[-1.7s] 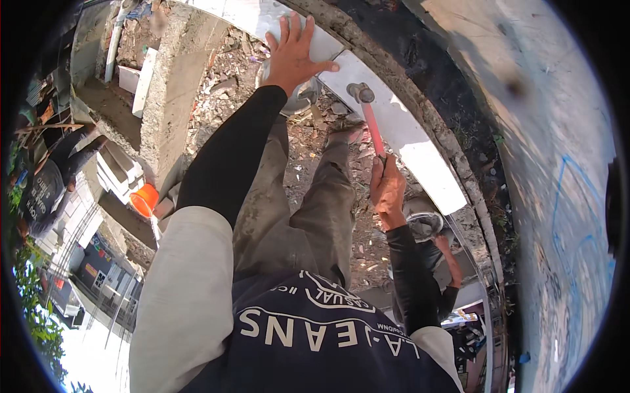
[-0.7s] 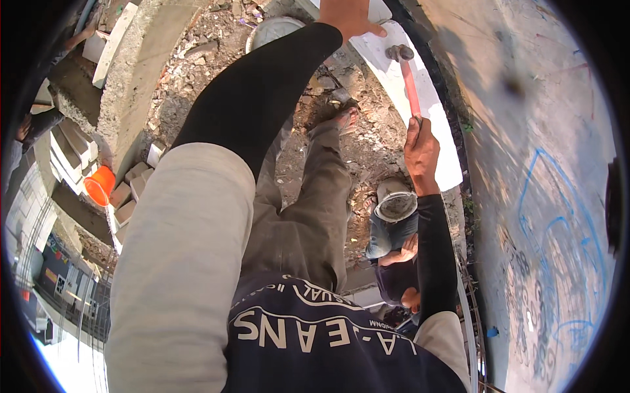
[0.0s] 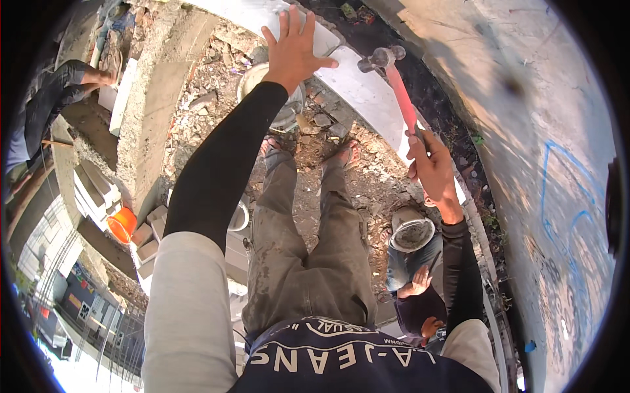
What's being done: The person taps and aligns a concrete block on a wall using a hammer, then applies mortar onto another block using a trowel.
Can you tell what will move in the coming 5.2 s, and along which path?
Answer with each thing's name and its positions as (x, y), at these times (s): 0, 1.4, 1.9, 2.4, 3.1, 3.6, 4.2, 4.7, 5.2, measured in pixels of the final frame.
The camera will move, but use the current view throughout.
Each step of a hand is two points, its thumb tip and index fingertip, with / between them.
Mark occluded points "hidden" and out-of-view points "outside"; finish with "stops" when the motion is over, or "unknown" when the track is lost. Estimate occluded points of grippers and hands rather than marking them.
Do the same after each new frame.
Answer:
hammer with red handle: (402, 96) (413, 141) (386, 111) (366, 232) (425, 230) (441, 226) (437, 211) stops
left hand: (338, 64)/(314, 13) (342, 139)/(331, 102) (289, 169)/(282, 139) (284, 90)/(257, 57) (378, 146)/(431, 133) (380, 129)/(428, 121) (381, 130)/(430, 125) stops
right hand: (413, 139)/(407, 134) (416, 173)/(413, 168) (390, 145)/(394, 146) (360, 245)/(354, 245) (414, 242)/(404, 237) (429, 233)/(424, 227) (428, 222)/(419, 217) stops

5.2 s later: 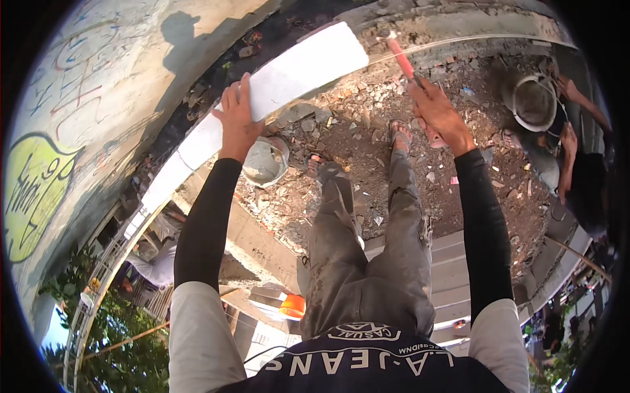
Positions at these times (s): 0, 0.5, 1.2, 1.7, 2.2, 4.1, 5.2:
hammer with red handle: (405, 63) (417, 56) (400, 66) (398, 66) (431, 157) (454, 256) (417, 255)
left hand: (260, 119)/(248, 75) (268, 107)/(260, 70) (266, 105)/(260, 67) (266, 102)/(261, 66) (203, 147)/(167, 161) (231, 209)/(216, 198) (294, 244)/(280, 226)
right hand: (412, 86)/(413, 88) (425, 78)/(424, 83) (421, 79)/(421, 88) (417, 80)/(414, 84) (437, 189)/(445, 180) (434, 261)/(436, 264) (399, 261)/(395, 263)

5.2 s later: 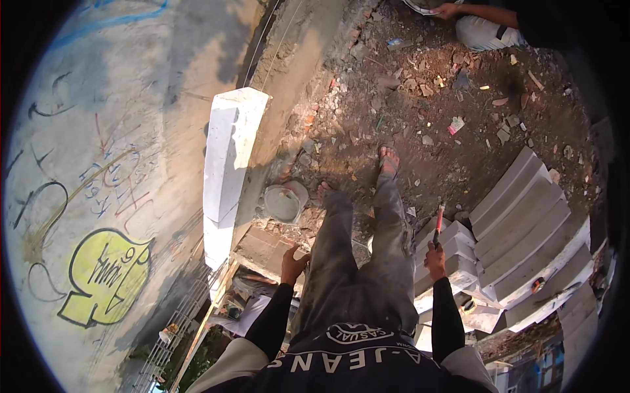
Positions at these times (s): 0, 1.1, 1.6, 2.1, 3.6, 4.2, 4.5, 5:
hammer with red handle: (438, 224) (351, 242) (353, 250) (363, 235) (432, 171) stops
trowel with wooden handle: (290, 195) (290, 195) (290, 195) (290, 195) (278, 219) (344, 177) (267, 203) (265, 174)
left hand: (309, 256)/(296, 245) (289, 248)/(283, 244) (295, 231)/(294, 231) (308, 212)/(308, 213) (293, 239)/(284, 237) (310, 231)/(302, 225) (325, 257)/(312, 246) (331, 252)/(319, 244)
right hand: (430, 239)/(429, 244) (352, 274)/(364, 266) (355, 276)/(365, 270) (358, 264)/(372, 261) (371, 201)/(378, 197) (348, 196)/(356, 191) (285, 200)/(287, 195) (279, 167)/(279, 161)

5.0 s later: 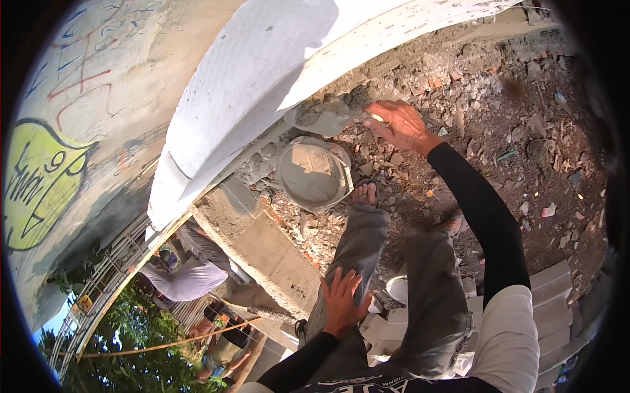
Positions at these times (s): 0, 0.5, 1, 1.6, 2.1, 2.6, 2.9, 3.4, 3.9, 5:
trowel with wooden handle: (333, 118) (430, 64) (537, 70) (536, 54) (503, 38) (518, 37) (495, 66) (503, 61) hidden (498, 44)
left hand: (370, 295)/(359, 276) (380, 292)/(372, 274) (404, 291)/(390, 271) (360, 262)/(338, 235) (303, 242)/(289, 222) (310, 243)/(301, 230) (314, 240)/(305, 226) (329, 238)/(323, 225) (323, 236)/(317, 223) (360, 280)/(343, 265)
right hand: (367, 122)/(368, 110) (471, 77)/(470, 69) (567, 111)/(569, 107) (568, 105)/(559, 106) (537, 61)/(512, 65) (524, 59)/(512, 68) (513, 91)/(511, 103) (529, 100)/(532, 108) (570, 67)/(574, 75) (531, 80)/(529, 81)

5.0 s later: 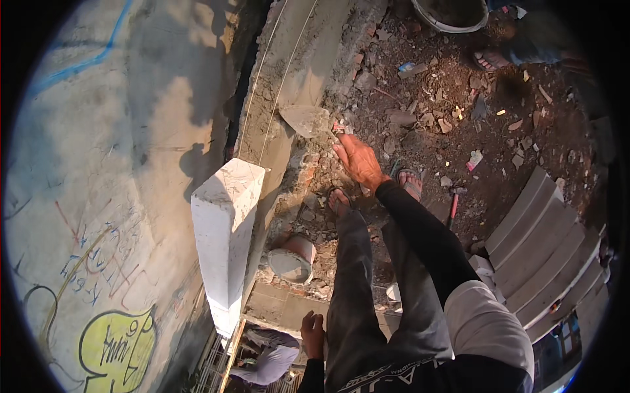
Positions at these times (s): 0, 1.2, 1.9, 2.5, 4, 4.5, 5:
trowel with wooden handle: (311, 123) (416, 139) (508, 310) (498, 328) (470, 332) (459, 334) (450, 323)
bucket of smooth light gray mortar: (291, 263) (291, 263) (291, 263) (290, 262) (372, 121) (369, 116) (367, 116)
left hand: (320, 317)/(313, 312) (309, 331)/(296, 328) (310, 282)/(305, 283) (304, 259)/(299, 260) (363, 135)/(352, 134) (330, 115)/(317, 108) (359, 210)/(339, 191)
right hand: (335, 143)/(340, 137) (428, 168)/(433, 171) (504, 322)/(507, 324) (489, 343)/(493, 343) (465, 344)/(460, 351) (457, 343)/(449, 348) (441, 337)/(442, 335)

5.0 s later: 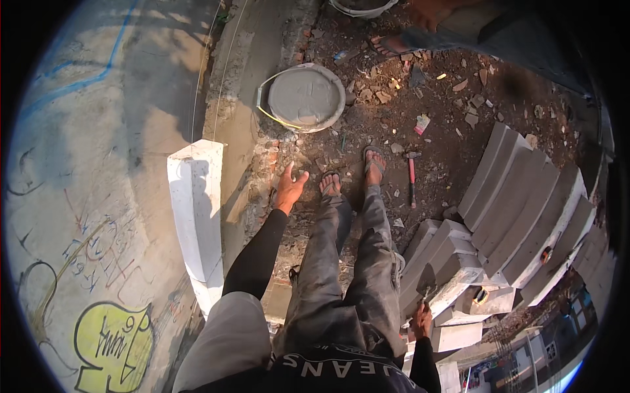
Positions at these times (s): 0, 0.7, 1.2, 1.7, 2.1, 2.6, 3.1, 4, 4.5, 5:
trowel with wooden handle: (426, 287) (305, 92) (300, 71) (313, 108) (327, 73) (340, 62) (362, 87) (407, 158) (428, 313) (450, 293)
left hand: (306, 174)/(290, 163) (361, 260)/(340, 252) (362, 258)/(343, 252) (363, 257)/(344, 251) (361, 259)/(343, 252) (355, 262)/(337, 254) (361, 265)/(343, 257) (307, 238)/(286, 224) unknown
right hand: (418, 302)/(420, 301) (315, 96)/(313, 85) (316, 74)/(325, 71) (334, 102)/(335, 102) (345, 70)/(351, 68) (365, 60)/(359, 55) (384, 100)/(380, 91) (416, 193)/(423, 186) (402, 329)/(408, 322) (432, 304)/(430, 306)

